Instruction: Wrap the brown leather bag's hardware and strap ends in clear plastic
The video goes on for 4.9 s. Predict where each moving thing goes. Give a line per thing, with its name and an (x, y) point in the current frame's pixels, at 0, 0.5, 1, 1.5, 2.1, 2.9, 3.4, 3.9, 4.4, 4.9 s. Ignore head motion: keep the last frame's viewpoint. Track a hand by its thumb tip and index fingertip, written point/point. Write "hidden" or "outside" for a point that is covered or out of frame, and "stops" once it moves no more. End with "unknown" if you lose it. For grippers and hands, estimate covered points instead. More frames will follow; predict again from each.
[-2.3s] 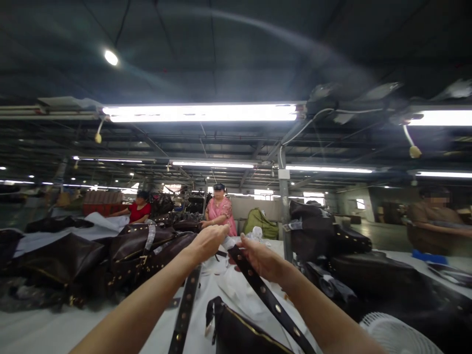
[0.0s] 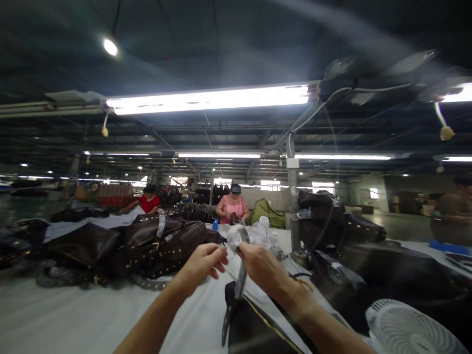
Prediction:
brown leather bag with studded strap: (254, 325) (248, 342) (253, 343) (254, 342) (260, 330) (268, 319) (281, 304) (280, 308) (283, 300) (286, 301)
clear plastic sleeve: (242, 258) (218, 277) (218, 261) (222, 258) (237, 232) (277, 209) (290, 218) (289, 218) (293, 225) (293, 227)
left hand: (228, 248)/(226, 257) (196, 238)/(204, 254) (201, 220)/(208, 238) (209, 229)/(213, 239) (230, 208)/(234, 212) (273, 193)/(270, 208) (282, 238)/(288, 240) (278, 245)/(286, 254) (279, 243)/(295, 237) (284, 242)/(288, 247)
right hand: (245, 253)/(242, 261) (239, 284)/(233, 280) (245, 281)/(230, 280) (245, 269)/(243, 279) (265, 259)/(263, 268) (269, 199)/(271, 201) unknown

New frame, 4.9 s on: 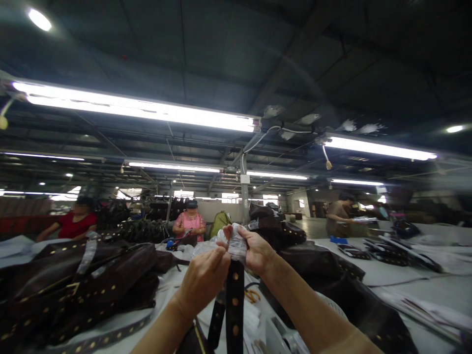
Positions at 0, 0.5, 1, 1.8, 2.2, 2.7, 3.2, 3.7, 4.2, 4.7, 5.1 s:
brown leather bag with studded strap: (225, 325) (215, 330) (211, 324) (216, 332) (215, 333) (199, 351) outside (188, 349) (196, 349) (200, 346) outside
clear plastic sleeve: (235, 243) (232, 234) (232, 230) (186, 264) (186, 262) (183, 254) (190, 257) (184, 262) (189, 260) (191, 263) (180, 266)
left hand: (226, 260)/(230, 264) (217, 264)/(225, 266) (220, 259)/(225, 264) (226, 268)/(222, 273) (227, 270)/(222, 279) (188, 233)/(199, 245) (189, 228)/(194, 243) (171, 236)/(178, 243) (174, 239)/(181, 246) (179, 238)/(184, 248) (180, 251)/(180, 257)
right hand: (234, 228)/(233, 227) (230, 222)/(228, 225) (232, 212)/(231, 216) (228, 236)/(228, 238) (230, 257)/(221, 257) (222, 279)/(228, 292) (213, 285)/(218, 302) (199, 286)/(196, 276) (208, 278)/(204, 287) (212, 285)/(210, 298) (206, 283)/(202, 294)

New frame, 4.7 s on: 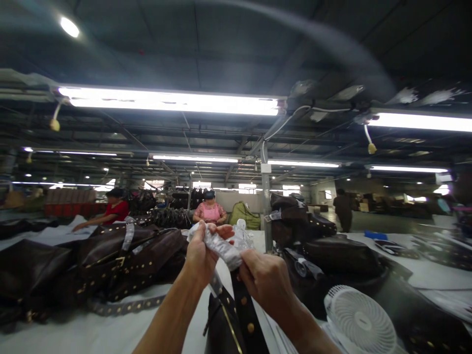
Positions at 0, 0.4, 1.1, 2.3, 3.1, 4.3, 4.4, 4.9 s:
brown leather bag with studded strap: (235, 320) (227, 329) (221, 333) (233, 344) (235, 348) outside outside outside
clear plastic sleeve: (220, 246) (210, 248) (215, 262) (224, 261) (229, 267) (215, 284) (210, 296) (222, 297)
left hand: (207, 222)/(213, 232) (208, 235)/(209, 240) (210, 234)/(212, 242) (199, 234)/(197, 237) (205, 242)/(202, 244) unknown
right hand: (242, 267)/(241, 279) (237, 266)/(233, 274) (230, 294)/(226, 308) (249, 289)/(239, 292) (250, 287)/(252, 284) (228, 296)/(226, 284) (229, 298)/(230, 287) (230, 272)/(218, 276)

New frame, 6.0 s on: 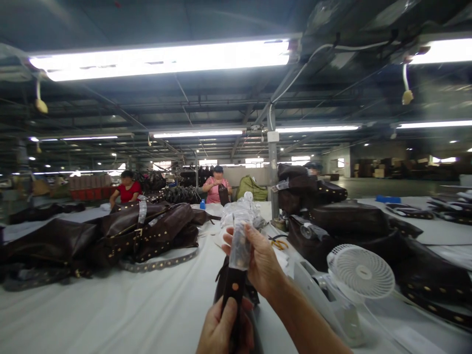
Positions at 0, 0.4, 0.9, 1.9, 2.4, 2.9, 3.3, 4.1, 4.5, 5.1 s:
brown leather bag with studded strap: (236, 300) (235, 301) (234, 299) (230, 310) (234, 341) (227, 325) (213, 343) (214, 352) (222, 353) outside
clear plastic sleeve: (240, 246) (236, 240) (232, 248) (243, 254) (246, 262) (235, 272) (227, 306) (236, 315) (242, 314) (239, 294)
left hand: (235, 295)/(249, 307) (234, 286)/(243, 304) (234, 280)/(237, 268) (263, 296)/(270, 303) (249, 291)/(241, 263) (228, 297)/(229, 285) (209, 317)/(214, 336) (205, 328)/(199, 331) (210, 335)/(202, 341) (209, 323)/(191, 342)
right hand: (244, 224)/(238, 227) (234, 249)/(223, 258) (239, 258)/(241, 257) (255, 266)/(251, 271) (247, 257)/(250, 251) (235, 326)/(228, 330) (246, 336)/(233, 340) (243, 307)/(233, 303) (246, 306)/(235, 304) (241, 281)/(237, 288)

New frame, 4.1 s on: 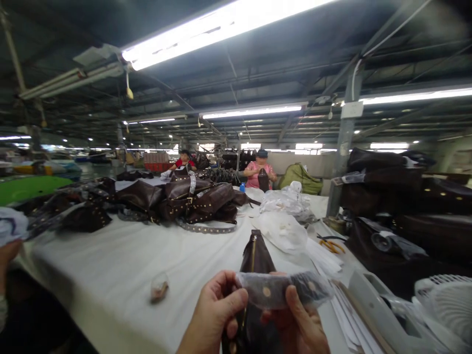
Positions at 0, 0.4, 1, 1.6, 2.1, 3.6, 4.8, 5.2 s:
brown leather bag with studded strap: (254, 310) (262, 313) (262, 314) (259, 310) (263, 302) (265, 283) (263, 278) (261, 281)
clear plastic sleeve: (279, 290) (285, 291) (285, 273) (278, 253) (270, 244) (277, 226) (248, 208) (248, 214)
left hand: (248, 288)/(241, 288) (253, 295)/(243, 296) (252, 285)/(233, 293) (252, 275)/(239, 276) (252, 264)/(253, 253) (253, 245)/(245, 245) (251, 203)/(255, 209) (248, 207)/(251, 212)
right hand: (288, 286)/(275, 279) (290, 286)/(277, 280) (289, 262)/(282, 267) (282, 240)/(278, 250) (277, 227)/(279, 235) (283, 210)/(280, 223) (260, 226)/(266, 199) (248, 229)/(251, 225)

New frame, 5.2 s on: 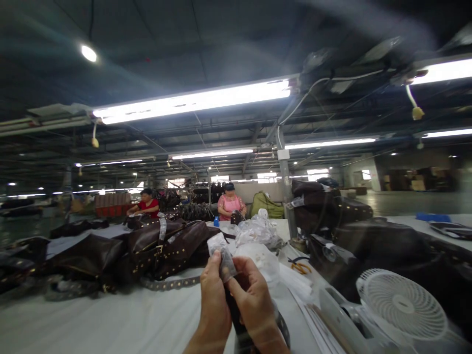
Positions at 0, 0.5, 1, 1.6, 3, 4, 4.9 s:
brown leather bag with studded strap: (240, 325) (248, 319) (250, 323) (252, 328) (248, 332) (249, 333) (257, 331)
clear plastic sleeve: (222, 256) (232, 260) (227, 255) (223, 257) (209, 273) (218, 288) (231, 292)
left hand: (221, 249)/(224, 253) (224, 234)/(236, 233) (218, 223)/(229, 220) (201, 218)/(210, 215) (229, 273)/(229, 265) (216, 273)/(223, 268) (234, 312)/(239, 301)
right hand: (223, 271)/(226, 266) (245, 270)/(244, 284) (243, 279)/(242, 286) (248, 290)/(248, 299) (241, 318)/(244, 336) (246, 330)/(247, 345) (253, 344)/(240, 320)

